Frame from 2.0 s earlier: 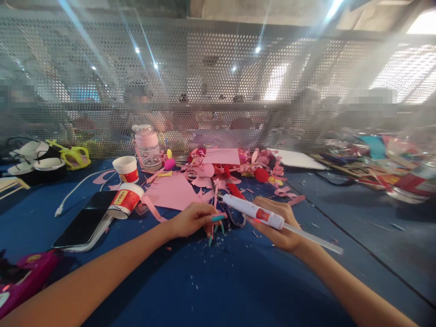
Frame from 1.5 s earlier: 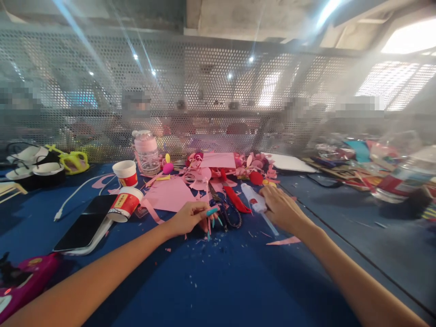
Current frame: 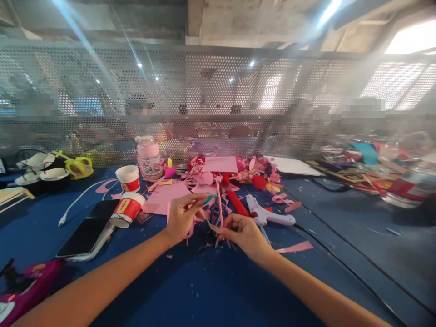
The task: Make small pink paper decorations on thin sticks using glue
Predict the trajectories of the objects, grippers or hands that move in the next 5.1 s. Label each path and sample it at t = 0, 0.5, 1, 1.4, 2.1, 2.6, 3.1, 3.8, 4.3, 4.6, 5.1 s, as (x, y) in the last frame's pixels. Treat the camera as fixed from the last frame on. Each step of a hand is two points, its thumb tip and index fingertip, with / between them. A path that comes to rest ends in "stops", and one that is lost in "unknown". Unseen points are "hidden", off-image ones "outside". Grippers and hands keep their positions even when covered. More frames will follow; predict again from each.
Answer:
thin pink-wrapped stick: (221, 209) (219, 211) (218, 215) (216, 217) (215, 218) (216, 218) (213, 220) (212, 224) (210, 229) stops
long pink paper strip: (191, 227) (178, 225) (169, 231) (170, 231) (168, 231) (171, 230) (176, 231) stops
left hand: (206, 201)/(207, 198) (205, 191)/(202, 198) (206, 200)/(205, 211) (206, 201)/(205, 212) (205, 199)/(202, 211) (206, 200)/(202, 208) (211, 200)/(203, 205) (208, 211)/(212, 185) (206, 214)/(212, 188) stops
right hand: (215, 230)/(224, 231) (215, 231)/(223, 233) (213, 233)/(222, 235) (211, 238)/(221, 238) (212, 238)/(220, 239) (212, 236)/(220, 240) (210, 238)/(219, 241) (208, 241)/(217, 246) (206, 251)/(217, 252) (206, 252)/(217, 253) (206, 255)/(218, 255)

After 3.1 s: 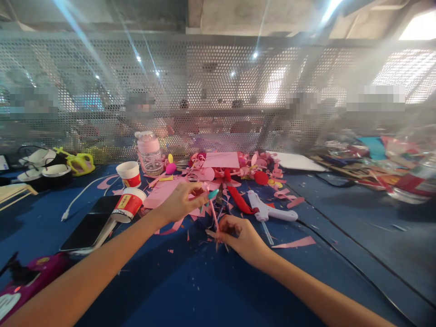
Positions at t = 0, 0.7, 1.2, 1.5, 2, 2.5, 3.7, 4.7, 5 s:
thin pink-wrapped stick: (214, 215) (214, 220) (211, 224) (211, 225) (211, 227) (211, 228) (210, 225) (211, 229) (211, 230)
left hand: (212, 195)/(204, 201) (209, 206)/(213, 180) (207, 209)/(214, 184) (208, 208)/(213, 185) (207, 208)/(212, 186) (207, 211)/(213, 186) (198, 181)/(203, 178) (205, 209)/(204, 206) (206, 210)/(204, 209)
right hand: (211, 233)/(220, 236) (209, 236)/(218, 241) (208, 246)/(218, 247) (208, 247)/(219, 248) (207, 250)/(220, 250) (208, 250)/(219, 249) (208, 251)/(219, 249) stops

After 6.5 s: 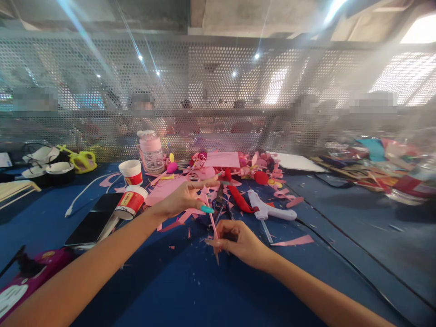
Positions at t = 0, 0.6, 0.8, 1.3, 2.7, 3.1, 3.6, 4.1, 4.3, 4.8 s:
thin pink-wrapped stick: (213, 223) (223, 204) (219, 208) (218, 207) (217, 212) (214, 210) (206, 211) (211, 214) (215, 216) (215, 218)
long pink paper strip: (181, 220) (186, 215) (201, 209) (200, 229) (203, 233) (219, 237) (223, 233) (232, 238) (237, 242) (232, 242)
left hand: (210, 210)/(216, 197) (208, 200)/(208, 179) (211, 197)/(206, 186) (211, 203)/(214, 188) (226, 200)/(228, 189) (222, 196)/(219, 197) (211, 195)/(205, 188) (217, 211)/(213, 195) (220, 213)/(216, 199) (220, 214)/(218, 211)
right hand: (209, 244)/(219, 244) (218, 220)/(225, 224) (213, 225)/(222, 230) (216, 227)/(220, 229) (228, 214)/(231, 209) (228, 210)/(231, 198) (232, 204)/(234, 208) (230, 205)/(231, 210) (228, 207)/(220, 203) (227, 211)/(218, 205)

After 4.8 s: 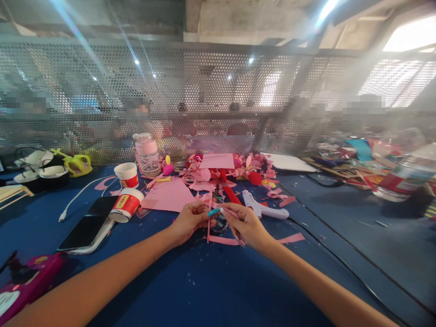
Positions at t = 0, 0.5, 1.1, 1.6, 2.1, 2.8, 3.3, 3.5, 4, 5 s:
thin pink-wrapped stick: (209, 218) (211, 219) (212, 224) (219, 212) (220, 226) (221, 221) (219, 220) stops
long pink paper strip: (226, 241) (250, 238) (251, 236) (217, 242) (192, 251) (184, 210) (206, 204) stops
left hand: (214, 214)/(212, 211) (213, 212)/(213, 211) (215, 220)/(219, 215) (222, 221)/(227, 218) (222, 226)/(228, 216) (202, 201)/(209, 191) (210, 208)/(211, 201) (212, 211)/(212, 198) (214, 211)/(211, 201) (216, 211)/(218, 208)
right hand: (221, 211)/(212, 206) (238, 203)/(225, 208) (230, 215)/(222, 206) (220, 216)/(228, 208) (218, 218)/(218, 214) (220, 210)/(220, 210) (214, 220)/(220, 208) (213, 221)/(219, 210) (212, 223)/(216, 225) (213, 220)/(212, 220)

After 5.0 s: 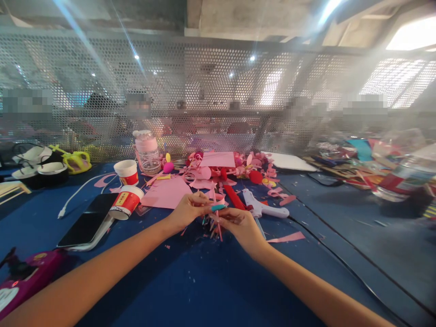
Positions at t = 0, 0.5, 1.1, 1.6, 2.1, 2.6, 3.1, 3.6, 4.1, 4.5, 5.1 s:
white hot glue gun: (259, 208) (259, 208) (259, 208) (250, 204) (245, 205) (234, 208) stops
thin pink-wrapped stick: (217, 217) (216, 213) (209, 206) (207, 208) (208, 211) stops
long pink paper strip: (210, 202) (189, 229) (183, 230) stops
left hand: (217, 209)/(219, 206) (219, 208)/(216, 212) (212, 203)/(208, 208) (208, 202)/(205, 209) (212, 208)/(202, 216) (213, 208)/(204, 216) (213, 209)/(206, 217) stops
right hand: (214, 218)/(213, 218) (213, 221)/(210, 220) (232, 213)/(228, 200) (261, 209)/(258, 202) unknown

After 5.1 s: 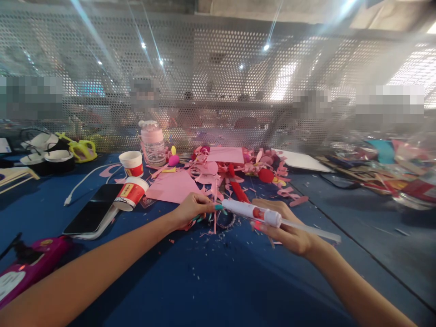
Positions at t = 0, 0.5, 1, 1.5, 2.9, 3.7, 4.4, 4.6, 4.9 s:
white hot glue gun: (253, 213) (252, 212) (261, 190) (270, 210) stops
thin pink-wrapped stick: (215, 210) (216, 210) (214, 207) (217, 201) (222, 211) stops
left hand: (220, 207)/(215, 212) (220, 208)/(215, 213) (219, 201)/(215, 208) (220, 197)/(214, 205) (223, 197)/(215, 204) (222, 196)/(213, 204) (223, 198)/(222, 196) stops
right hand: (254, 222)/(263, 227) (253, 221)/(261, 228) (263, 200)/(268, 192) (236, 209)/(234, 205) (217, 223)/(224, 232) stops

